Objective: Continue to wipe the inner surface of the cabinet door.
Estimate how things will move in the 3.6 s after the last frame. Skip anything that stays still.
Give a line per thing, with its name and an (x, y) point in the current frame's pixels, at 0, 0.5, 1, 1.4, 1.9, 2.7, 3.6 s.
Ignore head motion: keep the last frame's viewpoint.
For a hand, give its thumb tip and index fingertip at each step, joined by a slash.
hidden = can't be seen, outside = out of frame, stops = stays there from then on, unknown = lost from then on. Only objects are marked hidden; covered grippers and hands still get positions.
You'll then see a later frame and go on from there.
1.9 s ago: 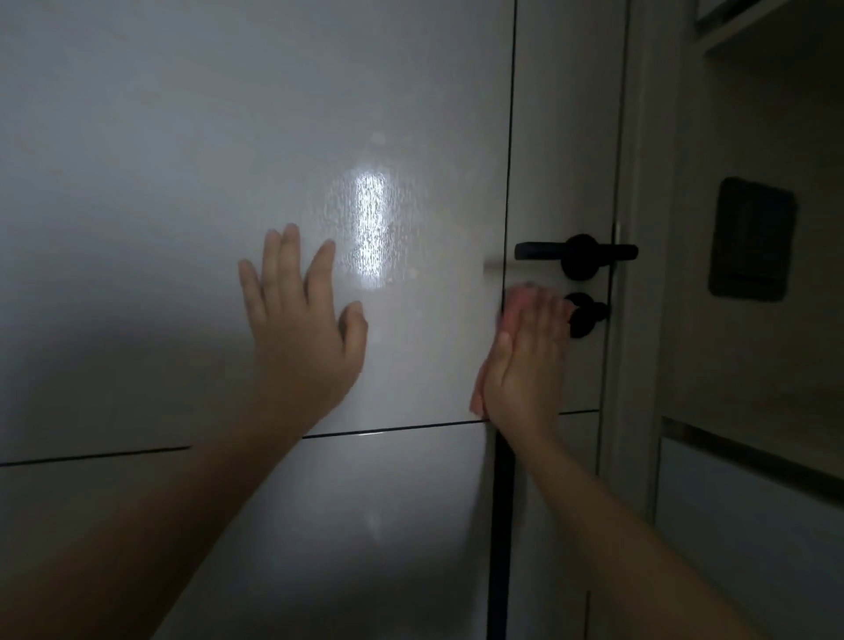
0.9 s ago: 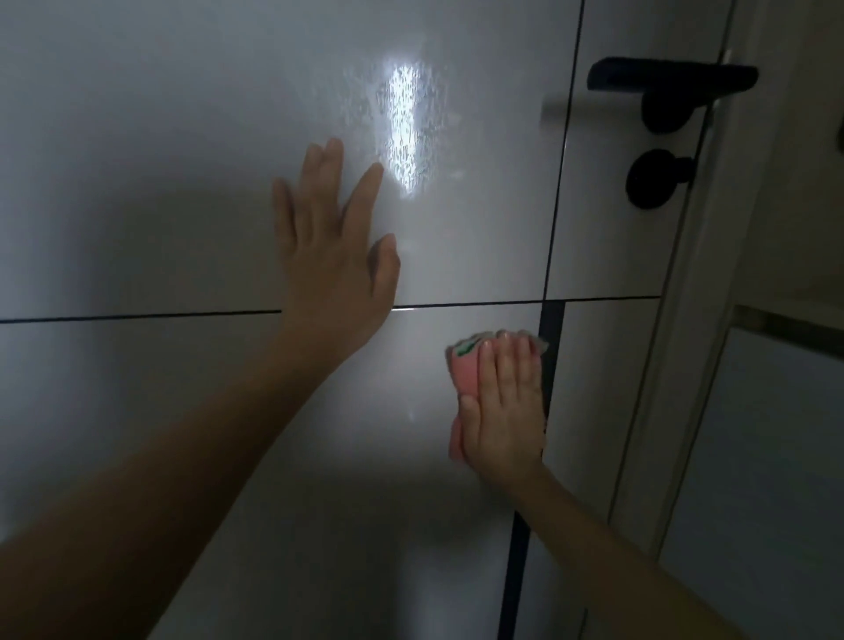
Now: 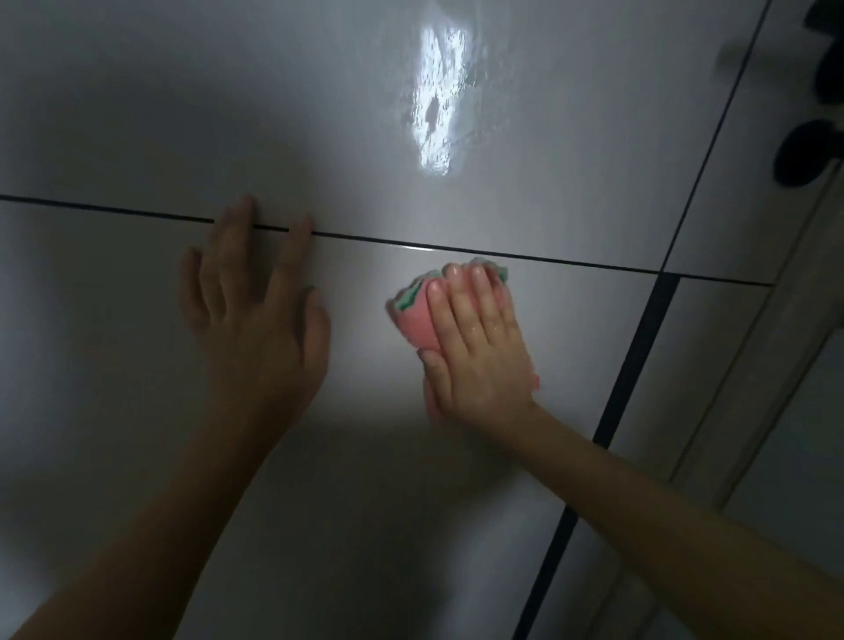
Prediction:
pink cleaning rag: (451, 333) (339, 366) (182, 305) (85, 412) outside (192, 612) (69, 622)
left hand: (310, 287)/(295, 214) (158, 391)/(137, 329) outside outside outside outside outside
right hand: (429, 335)/(439, 275) (328, 380)/(293, 330) (157, 319)/(99, 261) (51, 448)/outside outside (190, 636)/(147, 629) (76, 631)/(26, 610)

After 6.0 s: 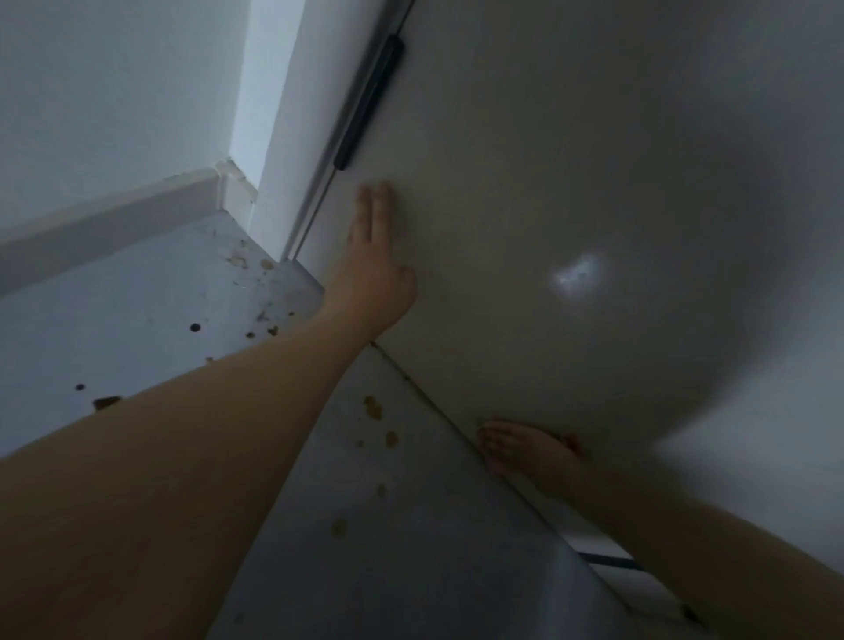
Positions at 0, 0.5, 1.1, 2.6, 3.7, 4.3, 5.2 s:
pink cleaning rag: (525, 451) (521, 354) (536, 389) outside outside outside hidden
left hand: (396, 268)/(373, 182) (436, 210)/(385, 177) (512, 242)/(465, 196) (843, 334)/outside outside outside unknown
right hand: (480, 446)/(454, 427) (543, 370)/(496, 338) (541, 406)/(500, 375) outside outside outside unknown

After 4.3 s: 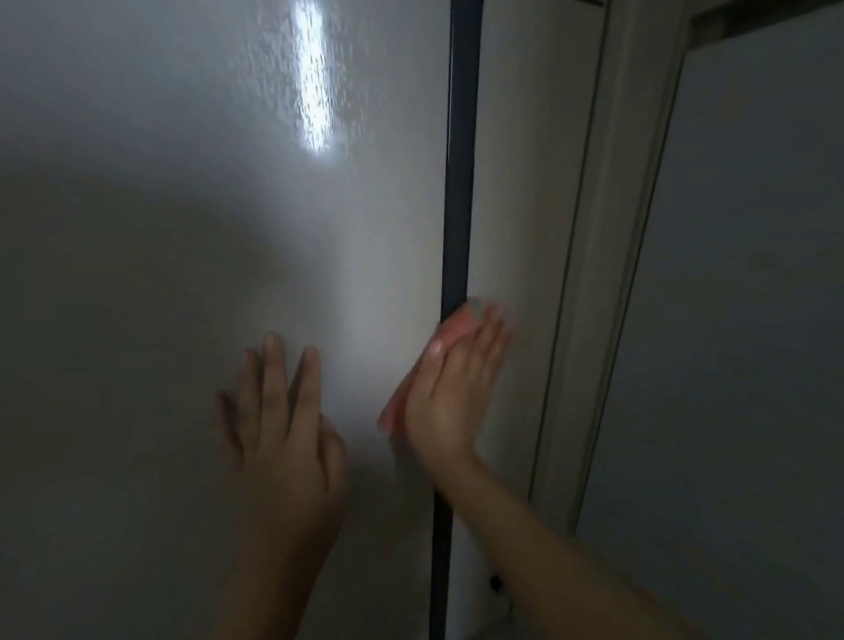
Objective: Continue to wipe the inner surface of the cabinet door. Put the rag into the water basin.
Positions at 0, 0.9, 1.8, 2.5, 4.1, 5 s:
pink cleaning rag: (435, 363) (517, 43) (483, 418) (473, 533) (453, 627) outside
left hand: (321, 416)/(303, 345) (399, 157)/(385, 61) (403, 353)/(396, 285) (397, 434)/(402, 381) (348, 516)/(358, 467) (287, 623)/(302, 578)
right hand: (439, 343)/(477, 312) (499, 21)/outside (482, 405)/(514, 401) (493, 511)/(509, 518) (486, 584)/(487, 590) outside/(316, 629)

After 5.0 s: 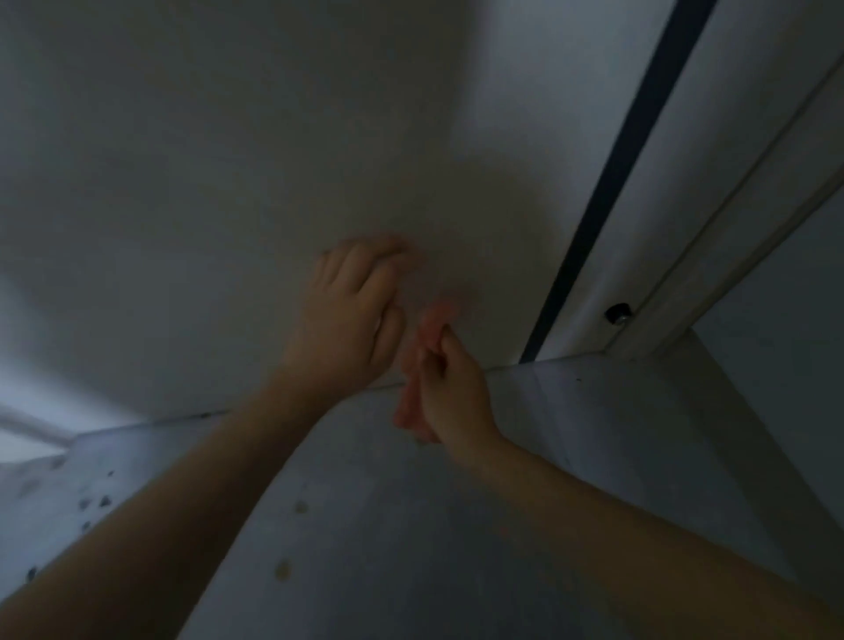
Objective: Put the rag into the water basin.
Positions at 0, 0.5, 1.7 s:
pink cleaning rag: (425, 369) (223, 496) hidden
left hand: (395, 289)/(409, 254) (198, 397)/(216, 421) unknown
right hand: (425, 348)/(417, 314) (202, 465)/(197, 431) unknown

